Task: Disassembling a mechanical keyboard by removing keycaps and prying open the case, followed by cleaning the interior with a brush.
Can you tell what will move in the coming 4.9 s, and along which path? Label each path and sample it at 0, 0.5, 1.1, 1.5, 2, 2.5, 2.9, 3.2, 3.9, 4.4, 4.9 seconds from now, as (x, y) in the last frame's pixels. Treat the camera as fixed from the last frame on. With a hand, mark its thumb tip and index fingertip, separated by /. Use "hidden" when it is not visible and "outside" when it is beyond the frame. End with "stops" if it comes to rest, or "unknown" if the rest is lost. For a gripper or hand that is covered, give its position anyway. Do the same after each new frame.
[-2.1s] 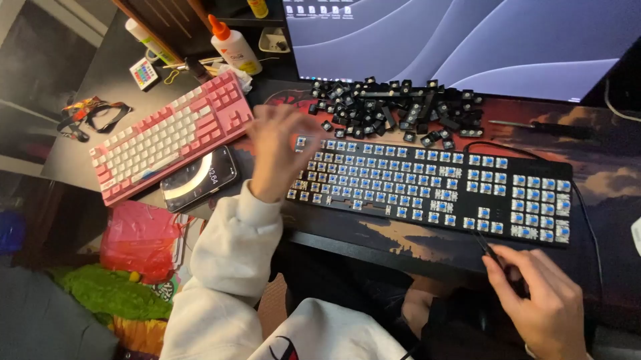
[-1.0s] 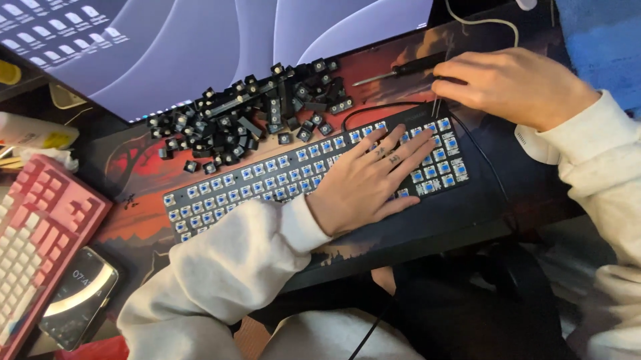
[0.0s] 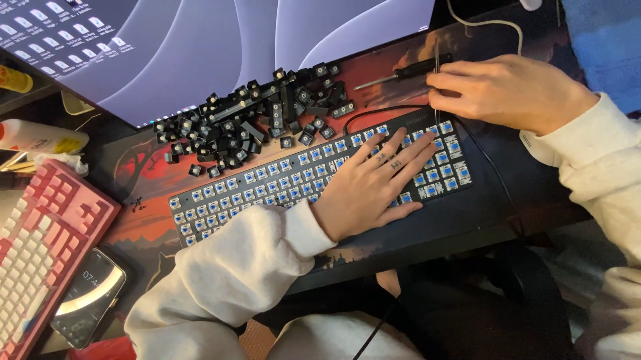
right hand: (468, 73)/(441, 91) (461, 75)/(438, 92) (461, 75)/(439, 93) (456, 75)/(442, 96) (458, 78)/(438, 100) (464, 82)/(438, 99) (459, 74)/(441, 97) (452, 75)/(440, 98) (457, 76)/(441, 99) stops

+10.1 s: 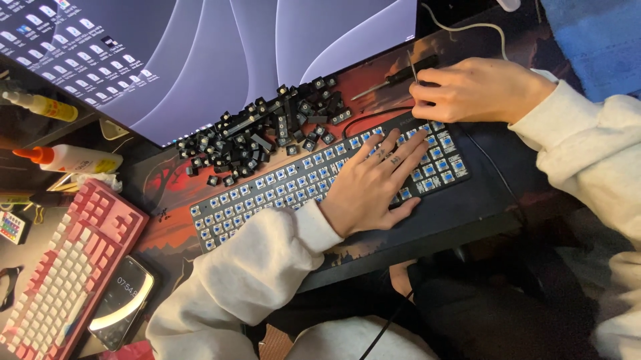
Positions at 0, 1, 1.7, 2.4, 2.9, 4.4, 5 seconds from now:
right hand: (434, 82)/(432, 101) (436, 79)/(428, 101) (440, 84)/(427, 102) (436, 77)/(432, 98) (440, 76)/(436, 99) (421, 80)/(425, 92) (420, 78)/(424, 95)

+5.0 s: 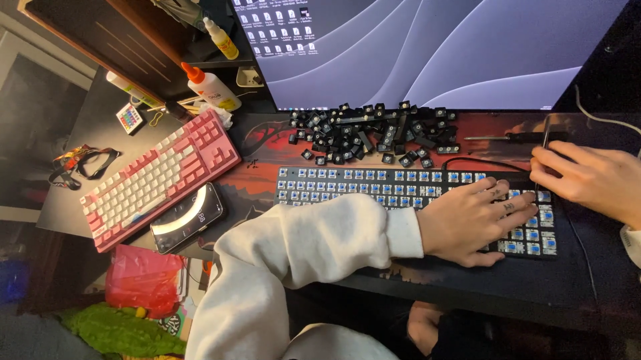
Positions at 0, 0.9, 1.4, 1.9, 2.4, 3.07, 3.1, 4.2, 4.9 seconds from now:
metal tweezers: (543, 150) (544, 151) (545, 150) (544, 150) (544, 151) (553, 140) (550, 141) (392, 313) (390, 340)
left hand: (503, 260)/(535, 210) (504, 261)/(535, 210) (506, 259)/(535, 213) (513, 261)/(541, 210) (538, 247)/(539, 207) (542, 194)/(555, 203) (546, 197)/(559, 204) (297, 200)/(292, 194) (246, 168)/(240, 157)
right hand: (548, 150)/(544, 167) (551, 151)/(546, 170) (548, 154)/(546, 171) (554, 152)/(543, 170) (555, 156)/(542, 168) (557, 176)/(543, 158) (554, 181)/(540, 159) (406, 315)/(383, 304) (399, 346)/(380, 338)

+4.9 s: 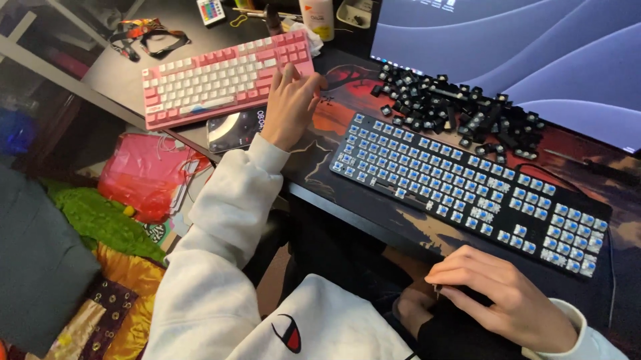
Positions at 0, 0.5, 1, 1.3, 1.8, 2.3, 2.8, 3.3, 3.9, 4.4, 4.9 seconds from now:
metal tweezers: (437, 287) (440, 290) (444, 283) (516, 233) (587, 184) hidden hidden hidden hidden hidden hidden
black keyboard with exposed blue switches: (463, 190) (463, 190) (463, 190) (463, 190) (476, 195) (466, 199) (467, 199) (462, 196) (468, 198) stops
left hand: (318, 100)/(321, 86) (320, 99)/(327, 88) (330, 100)/(327, 94) (362, 120)/(374, 113) (382, 132)/(381, 113) (376, 146)/(374, 127) (366, 153)/(371, 134) (366, 157)/(369, 136) (368, 163)/(368, 137) (383, 204)/(375, 138) (380, 210)/(381, 142)
right hand: (443, 294)/(427, 283) (445, 296)/(431, 284) (448, 289)/(435, 277) (510, 244)/(507, 224) (612, 194)/(608, 182) (497, 164)/(487, 158) (472, 139)/(476, 154) (446, 121)/(455, 138) (336, 268)/(356, 264) (385, 260)/(373, 234) (405, 250)/(403, 173)

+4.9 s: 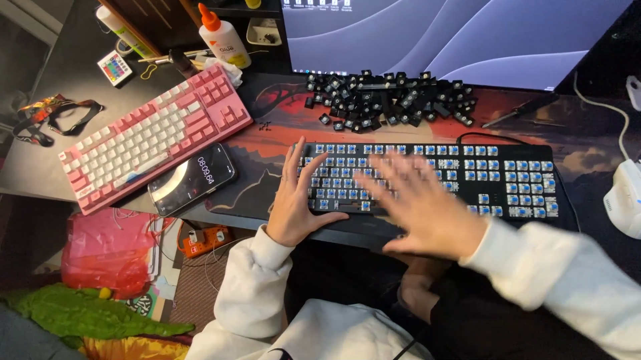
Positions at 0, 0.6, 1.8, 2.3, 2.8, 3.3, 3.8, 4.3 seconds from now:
right hand: (385, 248)/(356, 178) (407, 223)/(378, 142) (405, 221)/(378, 150) (405, 220)/(383, 150) stops

